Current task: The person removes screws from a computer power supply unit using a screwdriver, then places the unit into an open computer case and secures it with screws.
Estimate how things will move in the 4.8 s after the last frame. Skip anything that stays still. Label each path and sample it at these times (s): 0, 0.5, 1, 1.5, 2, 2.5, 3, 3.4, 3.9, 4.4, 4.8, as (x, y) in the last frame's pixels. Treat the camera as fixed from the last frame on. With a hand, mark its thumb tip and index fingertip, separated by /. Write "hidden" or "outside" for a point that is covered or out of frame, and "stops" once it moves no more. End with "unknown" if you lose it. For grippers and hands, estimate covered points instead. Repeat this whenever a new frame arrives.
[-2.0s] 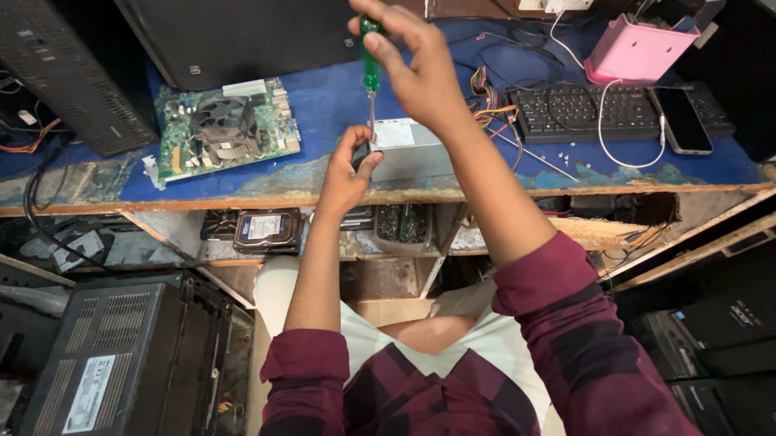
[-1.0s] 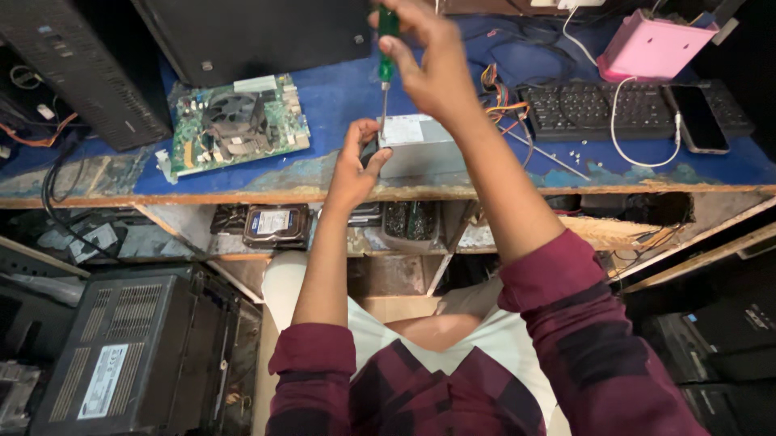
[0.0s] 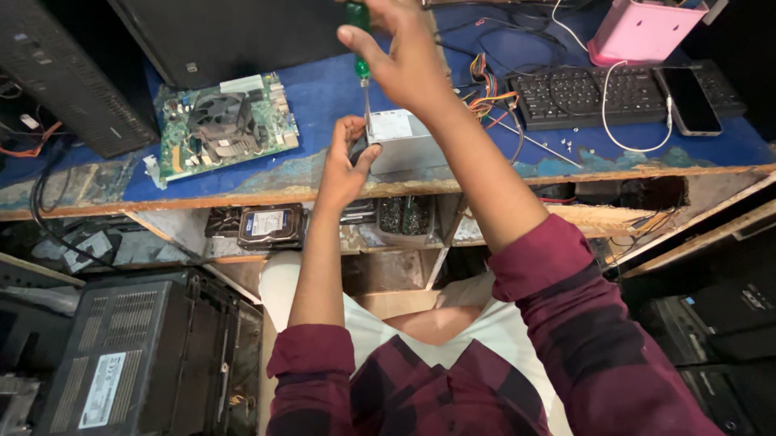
grey metal power supply unit with coloured wires: (412, 140) (419, 139) (417, 145) (415, 147) (417, 159) (423, 167) stops
green-handled screwdriver: (363, 68) (399, 104) (429, 134) (442, 149) (413, 80) (409, 95) (402, 98) (395, 94) (399, 92) stops
left hand: (379, 149)/(362, 124) (381, 164)/(362, 117) (381, 177)/(372, 122) (386, 178)/(363, 118) (375, 175)/(378, 148) (384, 181)/(392, 155) (382, 176)/(385, 156) (283, 170)/(275, 159) (274, 157)/(262, 158) (332, 154)/(329, 156) (386, 165)/(391, 155)
right hand: (342, 37)/(351, 4) outside/(478, 3) (422, 173)/(409, 122) (414, 152)/(422, 137) (395, 82)/(411, 77) (392, 99)/(411, 85) (384, 102)/(405, 91) (380, 102)/(396, 88) (386, 102)/(400, 89) stops

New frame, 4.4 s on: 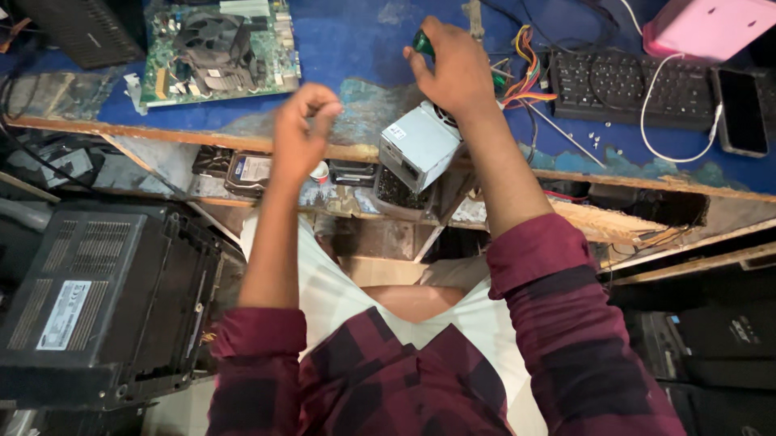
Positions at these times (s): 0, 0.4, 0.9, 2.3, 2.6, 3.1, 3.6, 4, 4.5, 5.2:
green-handled screwdriver: (424, 42) (428, 41) (428, 43) (426, 41) (429, 28) (440, 2) (454, 44) (444, 48) stops
left hand: (335, 103)/(332, 105) (394, 126)/(401, 116) (392, 131)/(403, 108) (390, 124)/(400, 116) (390, 126)/(400, 121) (381, 136)/(392, 119) (380, 140)/(391, 119) (381, 140)/(393, 121) (379, 140)/(391, 123) (379, 136)/(385, 126)
right hand: (407, 51)/(427, 37) (409, 52)/(431, 35) (409, 55)/(429, 34) (408, 55)/(429, 33) (421, 45)/(433, 15) (415, 12)/outside (470, 1)/outside (459, 4)/outside (452, 10)/outside outside

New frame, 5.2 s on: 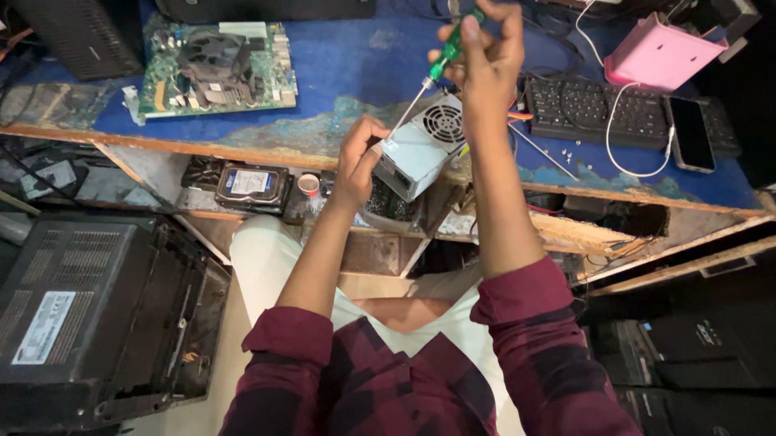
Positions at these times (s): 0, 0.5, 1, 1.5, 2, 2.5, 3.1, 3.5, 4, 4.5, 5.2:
green-handled screwdriver: (434, 74) (430, 74) (437, 78) (430, 71) (427, 74) (428, 71) (428, 71) (409, 67) (414, 62) (423, 65) (413, 63)
left hand: (378, 149)/(383, 140) (379, 149)/(384, 142) (379, 149)/(385, 142) (379, 147)/(386, 140) (383, 145)/(397, 136) (381, 146)/(398, 132) (381, 143)/(396, 136) (382, 143)/(396, 137) (383, 144)/(397, 138) (384, 142)/(400, 128) (424, 186)/(373, 98)
right hand: (466, 21)/(479, 7) (447, 40)/(458, 0) (459, 50)/(475, 7) (441, 29)/outside (426, 36)/outside (440, 34)/outside (441, 28)/outside (417, 26)/outside (412, 19)/outside (435, 37)/outside (423, 40)/outside

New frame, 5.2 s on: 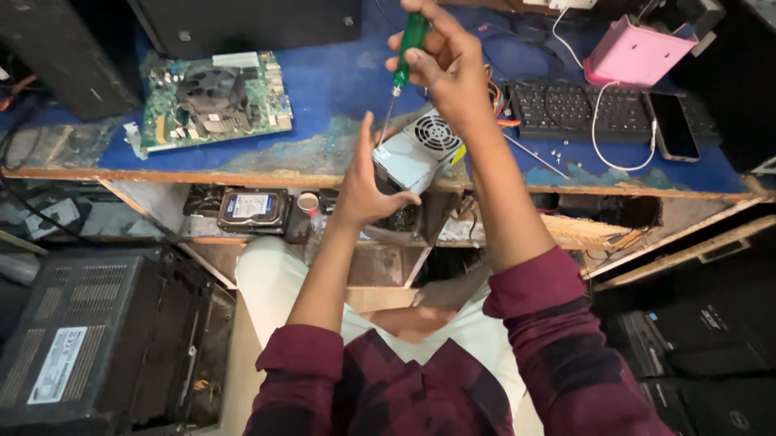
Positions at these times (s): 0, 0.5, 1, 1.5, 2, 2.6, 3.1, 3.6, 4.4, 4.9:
grey metal power supply unit with coloured wires: (418, 150) (417, 152) (418, 149) (421, 148) (420, 149) (423, 148) (418, 158) (435, 146) stops
green-handled screwdriver: (399, 79) (399, 85) (403, 80) (403, 82) (408, 81) (410, 79) (413, 111) (480, 154) (495, 202) (483, 214)
left hand: (418, 194)/(364, 113) (419, 189)/(368, 114) (418, 186)/(368, 112) (418, 186)/(368, 113) (418, 186)/(369, 112) (420, 186)/(374, 114) (417, 194)/(360, 137) (402, 187)/(402, 135) (411, 118)/(418, 99) (420, 143)/(443, 105)
right hand: (407, 57)/(408, 5) (397, 55)/(395, 5) (413, 49)/(419, 19) (408, 55)/(406, 17) (421, 54)/(422, 9) (411, 51)/(429, 48) (420, 109)/(422, 70) (499, 171)/(516, 150) (503, 223)/(497, 196) (488, 220)/(484, 200)

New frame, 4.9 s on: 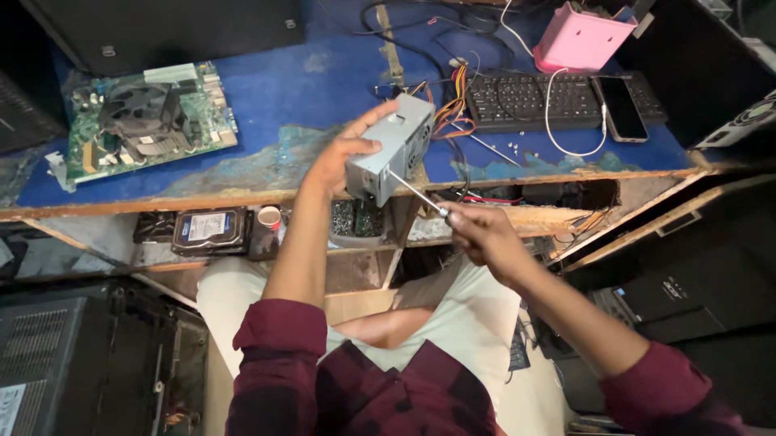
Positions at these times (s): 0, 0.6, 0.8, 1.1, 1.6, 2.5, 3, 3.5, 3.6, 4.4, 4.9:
green-handled screwdriver: (446, 214) (458, 205) (459, 199) (457, 199) (459, 213) (459, 194) (455, 201) (457, 195) (455, 209) (454, 215) (451, 209)
left hand: (375, 148)/(396, 106) (411, 186)/(361, 129) (403, 180)/(367, 142) stops
right hand: (453, 220)/(446, 200) (472, 223)/(454, 199) (480, 214)/(451, 196) (468, 214)/(451, 193) (455, 221)/(456, 196) (459, 207)/(457, 188) (460, 215)/(458, 193) (458, 205)/(452, 190) (453, 205)/(448, 192) (451, 215)/(450, 200) (446, 223)/(447, 199)

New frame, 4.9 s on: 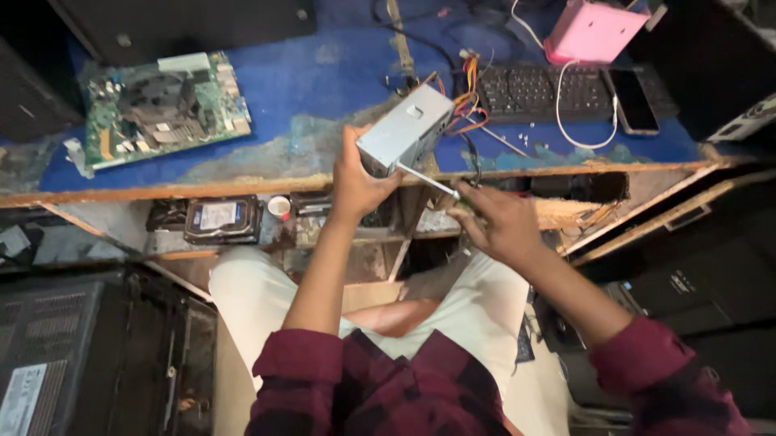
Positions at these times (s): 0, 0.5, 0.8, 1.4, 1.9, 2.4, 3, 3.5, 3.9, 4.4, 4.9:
green-handled screwdriver: (460, 196) (460, 203) (458, 190) (457, 199) (459, 196) (459, 195) (460, 199) (448, 208) (468, 200) (551, 87) (530, 84)
left hand: (406, 166)/(371, 132) (407, 165)/(372, 130) (406, 165)/(370, 129) (405, 167)/(369, 132) (406, 168)/(371, 130) (405, 165)/(371, 127) (406, 163)/(372, 129) (402, 164)/(368, 129) (407, 163)/(372, 132) (410, 167)/(373, 136) (388, 149)/(348, 129)
right hand: (455, 210)/(456, 186) (455, 203)/(453, 179) (461, 200)/(455, 179) (454, 208)/(451, 180) (459, 207)/(453, 184) (456, 209)/(449, 186) (457, 209)/(459, 190) (452, 208)/(443, 196) (466, 206)/(473, 187) (546, 98)/(553, 87) (551, 79)/(554, 85)

